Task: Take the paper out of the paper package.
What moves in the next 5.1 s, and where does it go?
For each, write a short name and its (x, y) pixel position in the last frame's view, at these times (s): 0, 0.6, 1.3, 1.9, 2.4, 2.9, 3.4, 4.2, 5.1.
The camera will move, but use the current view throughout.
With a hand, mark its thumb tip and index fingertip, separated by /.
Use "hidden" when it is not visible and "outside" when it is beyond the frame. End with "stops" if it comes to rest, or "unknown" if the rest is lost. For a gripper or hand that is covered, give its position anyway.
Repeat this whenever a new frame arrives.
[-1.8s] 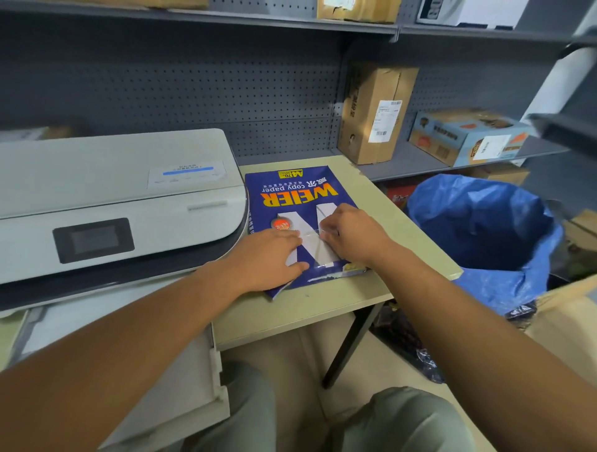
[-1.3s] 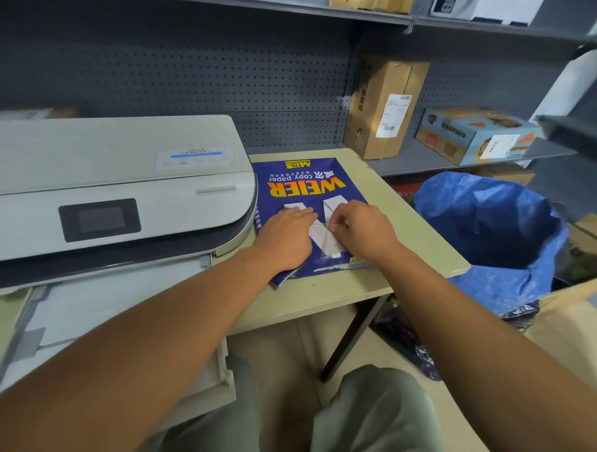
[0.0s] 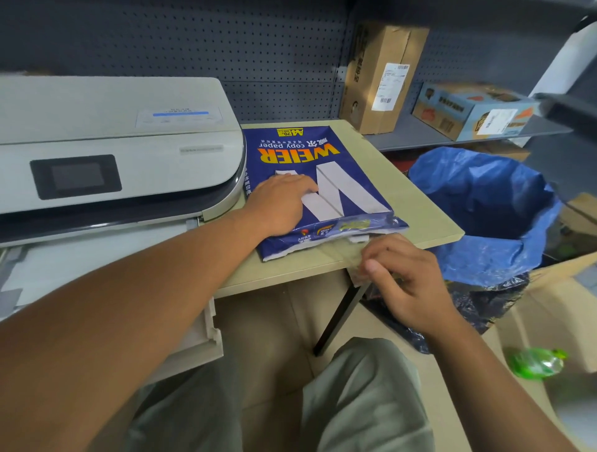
left hand: (292, 197)/(316, 186) (293, 196)/(315, 185) (327, 211)/(327, 201) (316, 244)/(311, 232) (306, 233)/(300, 224) (308, 211)/(303, 207) (303, 204)/(303, 205) (297, 205)/(300, 208) (298, 206)/(304, 204)
right hand: (366, 255)/(361, 272) (337, 205)/(338, 197) (334, 241)/(333, 238) (338, 242)/(327, 234) (339, 243)/(338, 240) (348, 239)/(339, 230) (329, 232)/(320, 212) (335, 217)/(320, 208) (345, 226)/(334, 223)

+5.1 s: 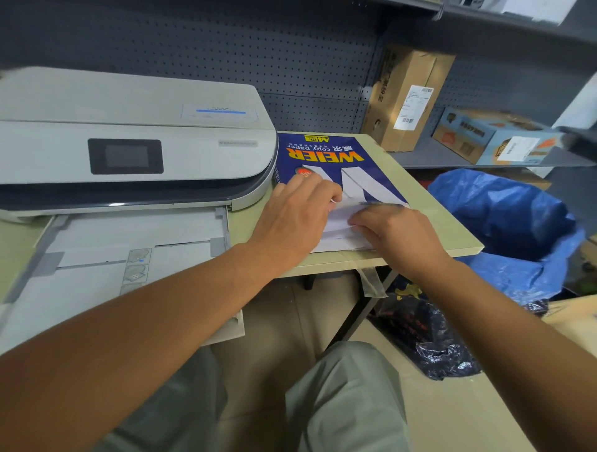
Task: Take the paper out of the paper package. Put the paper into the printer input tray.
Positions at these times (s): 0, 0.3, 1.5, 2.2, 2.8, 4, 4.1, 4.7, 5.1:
white paper sheet: (341, 220) (339, 239) (421, 383) (345, 327) outside (95, 343) (97, 349) (106, 337) (106, 313)
left hand: (324, 202)/(330, 201) (329, 204)/(331, 198) (345, 315)/(368, 305) (251, 260)/(275, 169) outside outside/(3, 300) outside/(6, 320) outside/(9, 308) outside/(3, 284)
right hand: (365, 227)/(355, 224) (380, 256)/(368, 247) outside/(513, 445) unknown

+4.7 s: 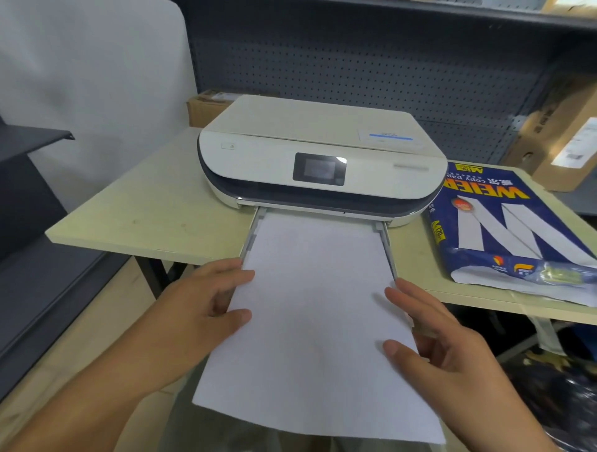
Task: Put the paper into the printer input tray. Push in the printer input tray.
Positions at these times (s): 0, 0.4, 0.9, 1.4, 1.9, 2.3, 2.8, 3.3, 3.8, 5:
white paper sheet: (319, 312) (315, 293) (314, 295) (316, 291) (317, 272) (317, 265) (318, 259) stops
printer input tray: (390, 261) (390, 261) (390, 261) (390, 261) (390, 261) (390, 261) (390, 261) (390, 261) (319, 276) (316, 278)
left hand: (246, 311)/(256, 271) (242, 287)/(250, 253) (228, 354)/(237, 313) (248, 372)/(260, 359) (265, 330)/(276, 324) (272, 319)/(276, 307) (287, 305)/(296, 295) (277, 295)/(279, 277) (265, 299)/(253, 248) (266, 302)/(257, 244)
right hand: (381, 348)/(384, 298) (379, 321)/(386, 270) (408, 385)/(408, 317) (370, 389)/(366, 366) (379, 339)/(375, 323) (378, 325)/(378, 305) (370, 309)/(373, 289) (372, 308)/(376, 284) (376, 314)/(394, 258) (375, 316)/(390, 260)

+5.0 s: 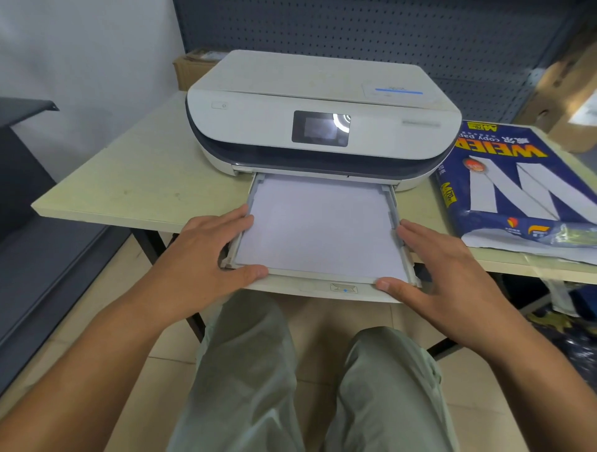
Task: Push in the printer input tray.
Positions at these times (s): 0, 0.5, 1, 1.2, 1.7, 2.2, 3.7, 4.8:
left hand: (268, 269)/(255, 211) (267, 274)/(257, 204) (269, 275)/(261, 203) (269, 277)/(260, 197) (267, 275)/(259, 191) (264, 274)/(260, 211) (263, 273)/(258, 202) (279, 301)/(278, 210)
right hand: (382, 281)/(398, 223) (378, 286)/(392, 214) (376, 288)/(384, 217) (376, 289)/(383, 218) (375, 291)/(381, 216) (378, 287)/(379, 222) (378, 285)/(380, 221) (369, 311)/(369, 233)

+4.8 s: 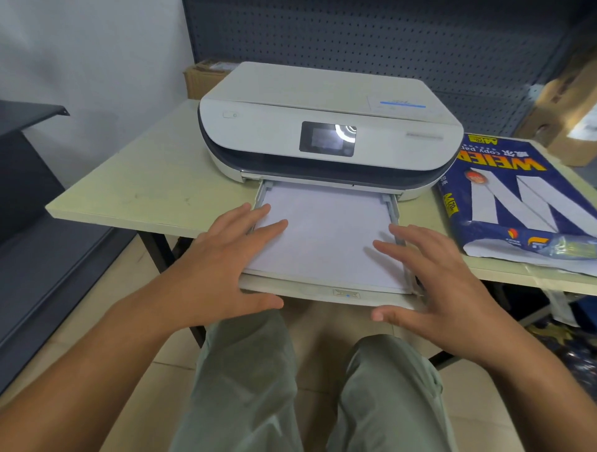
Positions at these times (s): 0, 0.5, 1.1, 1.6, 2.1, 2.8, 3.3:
printer input tray: (325, 245) (326, 240) (332, 226) (333, 218) (337, 211) (333, 200) (332, 193)
left hand: (286, 305)/(287, 217) (289, 294)/(289, 207) (291, 264)/(283, 181) (295, 237)/(288, 159) (302, 223)/(298, 151) (300, 201)/(297, 136) (303, 193)/(301, 136)
right hand: (374, 316)/(374, 241) (375, 302)/(382, 228) (364, 273)/(388, 197) (359, 244)/(387, 174) (361, 228)/(388, 165) (360, 207)/(381, 151) (360, 199)/(383, 140)

